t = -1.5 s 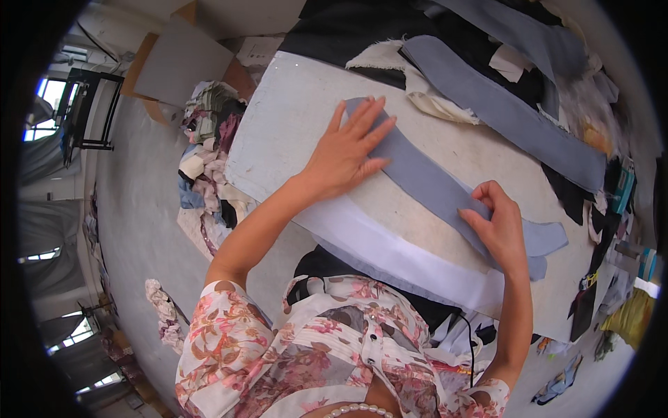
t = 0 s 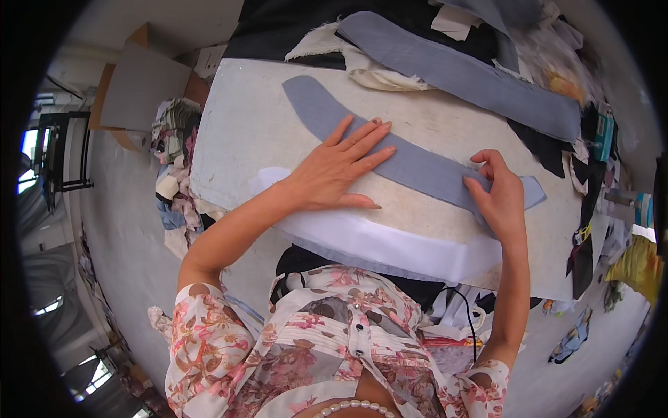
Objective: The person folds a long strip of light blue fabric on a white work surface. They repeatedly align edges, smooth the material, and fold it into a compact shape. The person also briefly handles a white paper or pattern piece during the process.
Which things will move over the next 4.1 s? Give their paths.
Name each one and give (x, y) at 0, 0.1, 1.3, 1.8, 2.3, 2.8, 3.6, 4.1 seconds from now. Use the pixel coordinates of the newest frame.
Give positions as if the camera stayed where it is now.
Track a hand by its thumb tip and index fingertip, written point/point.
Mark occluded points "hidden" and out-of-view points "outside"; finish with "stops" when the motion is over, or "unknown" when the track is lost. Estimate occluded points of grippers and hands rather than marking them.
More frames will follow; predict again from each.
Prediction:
curved blue fabric strip: (407, 165) (417, 171) (393, 159) (399, 161) (393, 160) (395, 161) (406, 156) (406, 156)
sheer white interfacing strip: (376, 240) (376, 240) (376, 240) (376, 240) (376, 240) (376, 240) (376, 240) (360, 216)
left hand: (379, 212)/(392, 145) (398, 224)/(418, 158) (448, 251)/(484, 195) (445, 254)/(483, 197) unknown
right hand: (469, 183)/(478, 161) (468, 182)/(476, 160) (500, 193)/(510, 171) (522, 192)/(532, 173) (526, 189)/(538, 173) (542, 174)/(533, 179) (326, 239)/(329, 225) (320, 212)/(322, 210)

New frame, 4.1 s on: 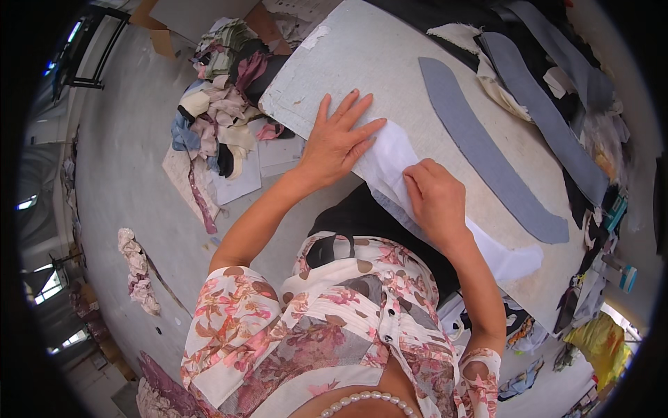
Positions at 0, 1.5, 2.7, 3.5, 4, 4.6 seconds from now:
sheer white interfacing strip: (409, 199) (429, 199) (534, 302) (494, 212) (481, 182) (463, 160)
left hand: (366, 141)/(383, 123) (385, 140)/(385, 141) (388, 168)/(391, 162) (519, 186)/(519, 184) (467, 113)/(468, 118) (424, 68)/(414, 69)
right hand: (408, 180)/(410, 179) (427, 154)/(424, 152) (566, 331)/(566, 331) (521, 244)/(530, 197) (536, 276)/(548, 233) (510, 211)/(520, 179)

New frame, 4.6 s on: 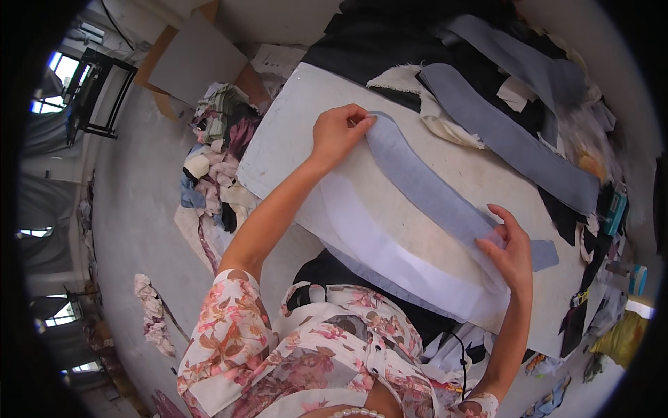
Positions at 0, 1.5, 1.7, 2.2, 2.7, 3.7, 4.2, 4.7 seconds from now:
sheer white interfacing strip: (435, 201) (444, 210) (448, 212) (450, 212) (470, 230) (434, 197) (439, 198) (545, 255)
left hand: (373, 121)/(367, 122) (404, 221)/(427, 173) (407, 245)/(436, 193) (409, 249)/(439, 194) (426, 268)/(466, 226) unknown
right hand: (481, 246)/(490, 210) (498, 249)/(513, 214) (501, 250)/(514, 215) (510, 247)/(524, 216) (528, 253)/(545, 225) (542, 257)/(559, 238) (548, 236)/(543, 244) (493, 123)/(497, 118)

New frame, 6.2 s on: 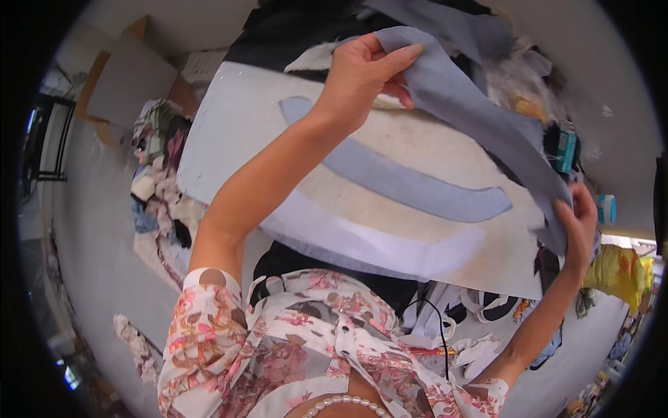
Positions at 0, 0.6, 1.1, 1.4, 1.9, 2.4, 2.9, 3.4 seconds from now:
curved blue fabric strip: (491, 123) (371, 173) (372, 174) (373, 175) (382, 182) (396, 188) (364, 169) (360, 170)
left hand: (414, 52)/(413, 55) (294, 110)/(290, 115) (292, 110)/(285, 97) (327, 161)/(330, 120) unknown
right hand: (553, 202)/(559, 197) (433, 215)/(446, 203) (425, 205)/(437, 192) (425, 204)/(437, 190) (438, 199)/(445, 181) (439, 198)/(446, 178) (454, 200)/(461, 179) (466, 200)/(475, 180)

